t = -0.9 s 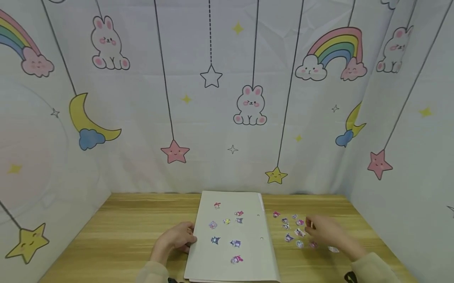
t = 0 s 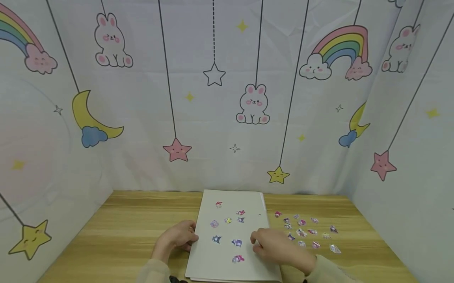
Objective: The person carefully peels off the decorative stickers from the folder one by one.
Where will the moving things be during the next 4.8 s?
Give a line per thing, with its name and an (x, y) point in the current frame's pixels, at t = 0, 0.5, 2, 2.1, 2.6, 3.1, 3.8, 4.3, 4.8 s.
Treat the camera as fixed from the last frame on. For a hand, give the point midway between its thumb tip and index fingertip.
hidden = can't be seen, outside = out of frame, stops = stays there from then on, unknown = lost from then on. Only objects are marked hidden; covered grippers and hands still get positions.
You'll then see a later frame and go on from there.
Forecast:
pink and purple character sticker: (238, 259) (238, 259) (238, 258) (239, 257) (263, 248) (286, 238) (307, 238) (322, 225) (324, 218)
right hand: (248, 245) (237, 257) (235, 254) (238, 252) (261, 243) (284, 235) (304, 234) (319, 223) (323, 216)

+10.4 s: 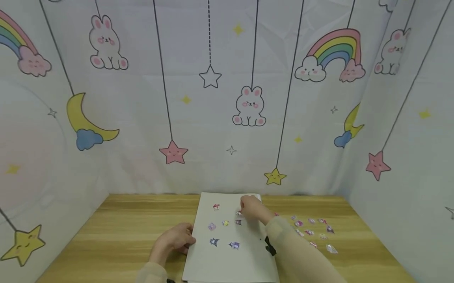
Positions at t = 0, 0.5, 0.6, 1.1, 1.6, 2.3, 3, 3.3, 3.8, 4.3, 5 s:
pink hooded character sticker: (240, 213) (271, 211) (276, 214) (298, 233) (300, 250) (301, 255) stops
right hand: (239, 208) (270, 206) (276, 209) (295, 227) (299, 244) (296, 252) (293, 237) (272, 228) (239, 231) (232, 243) (232, 240)

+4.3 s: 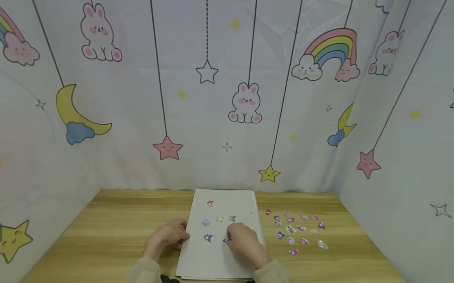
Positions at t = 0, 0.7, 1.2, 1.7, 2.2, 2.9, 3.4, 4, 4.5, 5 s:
purple character sticker: (226, 241) (226, 240) (230, 235) (254, 226) (274, 241) (277, 246) stops
right hand: (226, 239) (226, 236) (228, 231) (252, 222) (271, 237) (276, 240) (277, 236) (253, 221) (226, 214) (218, 213)

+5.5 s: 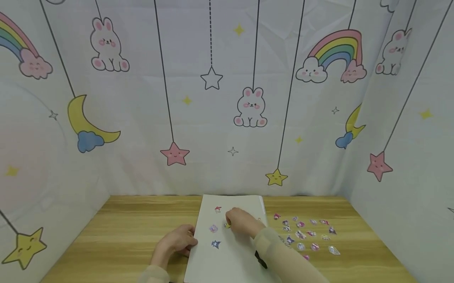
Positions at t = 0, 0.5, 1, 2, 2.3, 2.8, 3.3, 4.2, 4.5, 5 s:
yellow character sticker: (227, 225) (227, 226) (227, 224) (242, 212) (265, 203) (303, 218) (326, 229) stops
right hand: (227, 223) (225, 224) (224, 221) (238, 208) (261, 200) (298, 212) (320, 222) (317, 223) (316, 218) (290, 206)

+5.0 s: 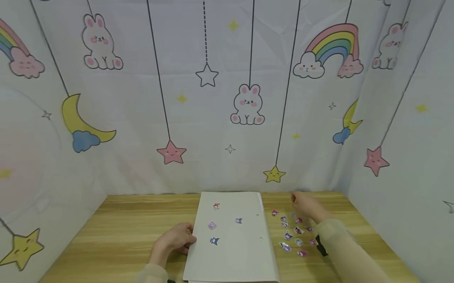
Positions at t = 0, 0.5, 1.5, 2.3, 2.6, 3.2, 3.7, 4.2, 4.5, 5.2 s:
red hooded character sticker: (216, 206) (216, 206) (217, 206) (215, 208) (215, 208) (214, 209) (215, 208) (215, 208) (215, 208) (228, 202)
right hand: (288, 202) (253, 197) (216, 204) (213, 207) (213, 206) (212, 206) (212, 206) (211, 207) (212, 207) (225, 200)

